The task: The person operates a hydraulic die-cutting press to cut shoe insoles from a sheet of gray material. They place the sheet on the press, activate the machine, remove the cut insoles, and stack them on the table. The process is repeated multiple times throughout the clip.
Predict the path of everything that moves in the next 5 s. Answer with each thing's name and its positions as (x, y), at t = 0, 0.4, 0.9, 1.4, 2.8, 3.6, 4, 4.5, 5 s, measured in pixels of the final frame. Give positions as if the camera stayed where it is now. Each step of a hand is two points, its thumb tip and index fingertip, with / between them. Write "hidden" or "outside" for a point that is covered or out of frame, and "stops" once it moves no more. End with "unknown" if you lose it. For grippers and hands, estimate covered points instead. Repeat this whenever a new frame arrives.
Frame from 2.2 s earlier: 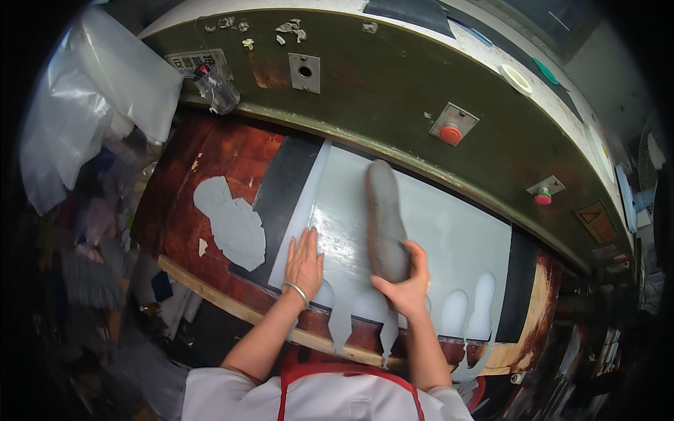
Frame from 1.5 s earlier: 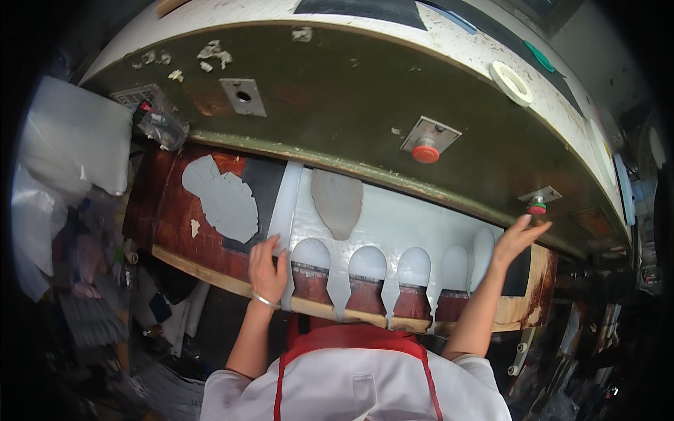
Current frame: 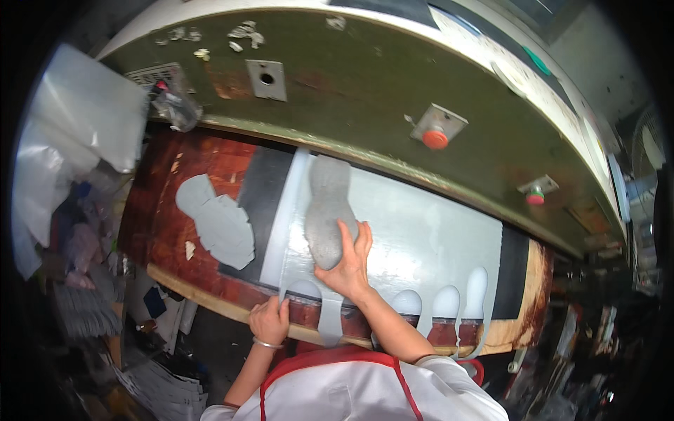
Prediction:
sole-shaped cutting die: (330, 213) (385, 223) (387, 207) (387, 207) (418, 243) (430, 209) (430, 209) (409, 247) (471, 270)
gray sheet with sole-shaped cutouts: (398, 240) (407, 238) (405, 227) (404, 199) (390, 268) (385, 226) (409, 225) (390, 270) (380, 278)
red wooden sliding tray with white cutting pad: (337, 240) (346, 242) (373, 218) (379, 205) (385, 265) (405, 223) (400, 235) (397, 270) (396, 278)
left hand: (288, 300)/(280, 308) (291, 305)/(284, 313) (300, 253)/(293, 263) (297, 207)/(290, 215) (271, 310)/(276, 316) (284, 218)/(283, 229) (277, 231)/(279, 243) (266, 301)/(265, 313) (258, 329)/(261, 336)
right hand: (323, 264)/(345, 219) (379, 277)/(406, 232) (538, 181)/(560, 190) (508, 231)/(519, 233) (415, 287)/(447, 244) (504, 221)/(539, 216) (503, 277)/(501, 277) (404, 296)/(433, 253) (447, 305)/(486, 283)

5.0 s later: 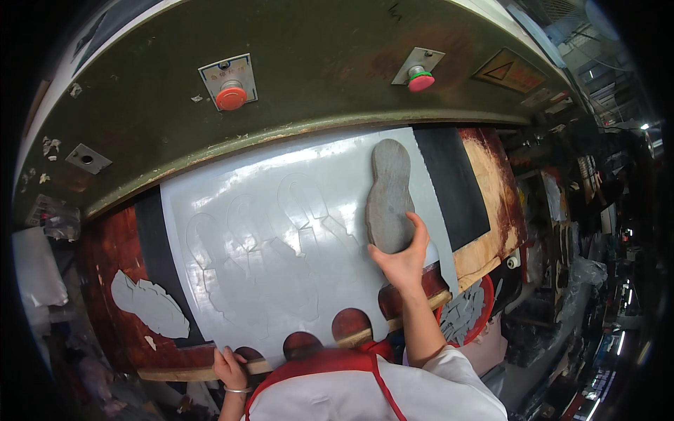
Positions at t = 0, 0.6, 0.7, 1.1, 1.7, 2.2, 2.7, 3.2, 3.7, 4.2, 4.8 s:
sole-shaped cutting die: (390, 196) (356, 164) (356, 164) (356, 164) (356, 164) (386, 211) (479, 248) (485, 255) stops
gray sheet with sole-shaped cutouts: (300, 242) (285, 204) (286, 191) (291, 170) (295, 205) (314, 253) (339, 268) (348, 286) (334, 285) (343, 287) (336, 293)
bunch of gray cut insoles: hidden hidden hidden hidden hidden hidden (391, 246) (292, 119) (334, 296) (230, 146) (281, 308)
red wooden sliding tray with white cutting pad: (305, 247) (301, 212) (300, 204) (298, 204) (296, 212) (301, 220) stops
left hand: (225, 348)/(232, 350) (193, 262)/(199, 276) (186, 243)/(192, 258) (172, 224)/(181, 241) (187, 281)/(191, 290) (209, 311)/(200, 301) (384, 323)/(411, 286) (319, 131)/(307, 103) (351, 352)/(364, 314) (214, 158)/(222, 141) (288, 346)/(318, 336)
right hand: (371, 251)/(406, 213) (405, 92)/(450, 86) (398, 82)/(448, 83) (382, 151)/(403, 140) (399, 212)/(413, 203) (378, 263)/(409, 224) (462, 279)/(486, 259) (388, 330)/(392, 317) (381, 290)/(385, 320) (372, 324)/(376, 319) (326, 340)/(316, 296)

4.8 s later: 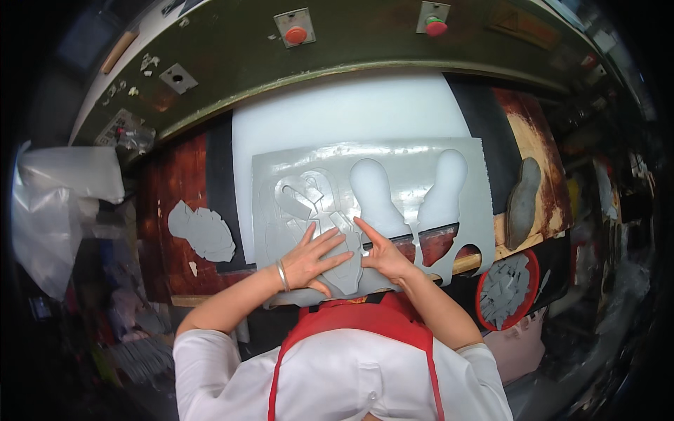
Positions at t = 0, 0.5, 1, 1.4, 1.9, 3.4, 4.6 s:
gray sheet with sole-shaped cutouts: (374, 216) (373, 210) (384, 215) (390, 217) (386, 220) (403, 330) (241, 398)
bunch of gray cut insoles: (321, 229) (226, 86) (282, 237) (274, 213) (113, 162) hidden hidden
left hand: (320, 268)/(350, 256) (200, 84)/(209, 76) (273, 266)/(302, 262) (258, 227)/(264, 213) (117, 185)/(114, 174) (455, 351)/(466, 331) (425, 397)/(425, 392)
right hand: (358, 262)/(356, 220) (358, 266)/(359, 243) (319, 275)/(322, 280) (324, 275)/(324, 273) (431, 237)/(429, 229) outside (319, 411)/(315, 407)

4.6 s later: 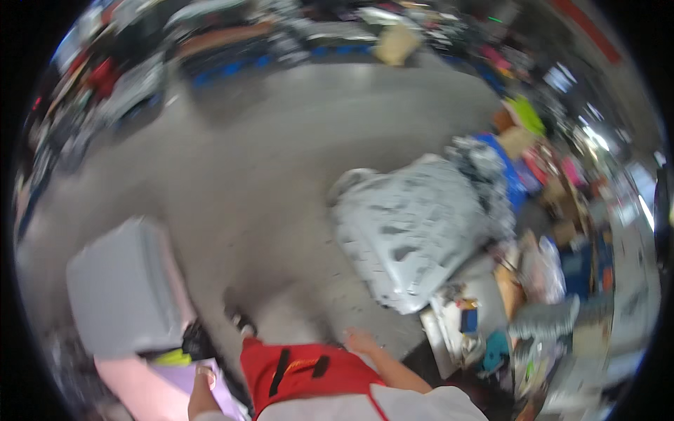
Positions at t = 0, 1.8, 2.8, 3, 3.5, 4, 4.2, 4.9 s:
large plain gray sheet: (124, 286) (103, 277) (242, 406) outside outside outside outside outside
left hand: (208, 356)/(210, 359) (139, 320)/(144, 319) outside outside outside outside outside outside
right hand: (346, 343)/(349, 335) (210, 294)/(204, 304) outside outside unknown

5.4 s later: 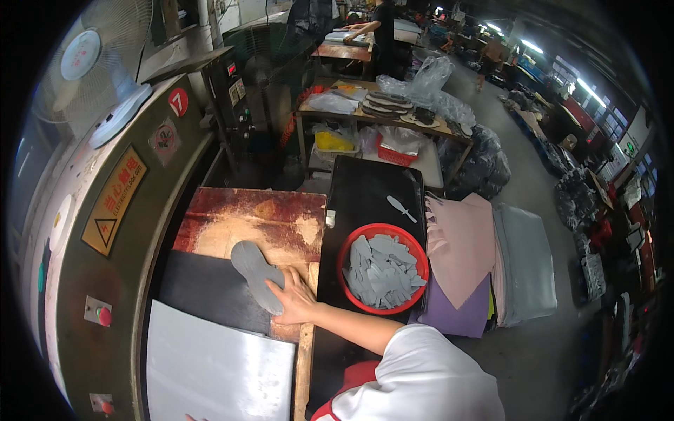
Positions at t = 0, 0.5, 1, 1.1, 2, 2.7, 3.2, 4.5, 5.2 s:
sole-shaped cutting die: (258, 276) (261, 273) outside outside (156, 411) outside outside hidden (163, 400)
large plain gray sheet: (219, 374) (205, 410) (195, 409) (191, 408) (182, 386) stops
red wooden sliding tray with white cutting pad: (226, 353) (226, 353) (226, 353) (226, 353) (202, 376) outside outside (180, 371) (191, 379)
left hand: outside/(186, 420) outside outside outside outside outside outside outside outside
right hand: (277, 318)/(269, 280) (281, 292)/(278, 265) outside outside (125, 264)/(126, 242) (196, 370)/(181, 360) outside (121, 334)/(120, 296) (180, 409)/(154, 385)

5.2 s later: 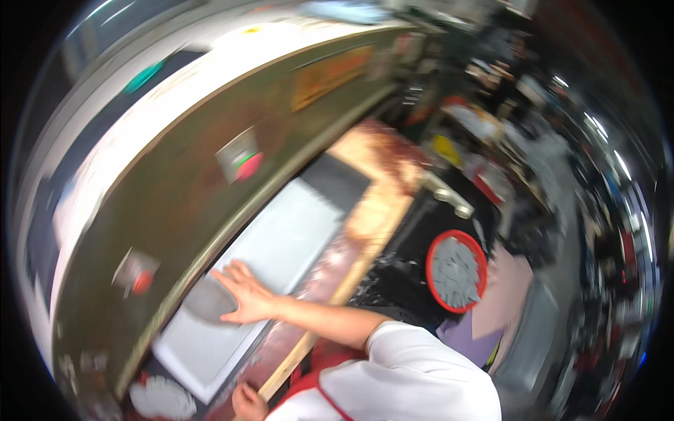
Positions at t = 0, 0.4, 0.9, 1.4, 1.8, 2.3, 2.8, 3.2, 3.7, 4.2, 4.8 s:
sole-shaped cutting die: (210, 300) (229, 316) (257, 279) (233, 252) (233, 252) (247, 275) (282, 281) (278, 259) hidden hidden (264, 261)
red wooden sliding tray with white cutting pad: (263, 289) (264, 322) (256, 322) (225, 296) (236, 289) (253, 318) (270, 333) (264, 322) (234, 294) (240, 286) (275, 298)
left hand: (243, 385)/(241, 381) (295, 408)/(291, 404) (285, 403)/(281, 397) (212, 363)/(209, 357) (210, 360)/(209, 358) (269, 398)/(268, 397) (314, 418)/(311, 415) (293, 410)/(289, 405) (214, 363)/(211, 359) (209, 359)/(208, 354) (238, 394)/(231, 391)
right hand: (234, 319)/(220, 279) (268, 348)/(248, 310) (283, 311)/(266, 266) (247, 171)/(288, 136) (285, 276)/(286, 263) (273, 298)/(259, 266) (323, 319)/(318, 281) (305, 291)/(300, 246) (242, 177)/(283, 137) (286, 283)/(285, 276) (287, 299)/(282, 259)

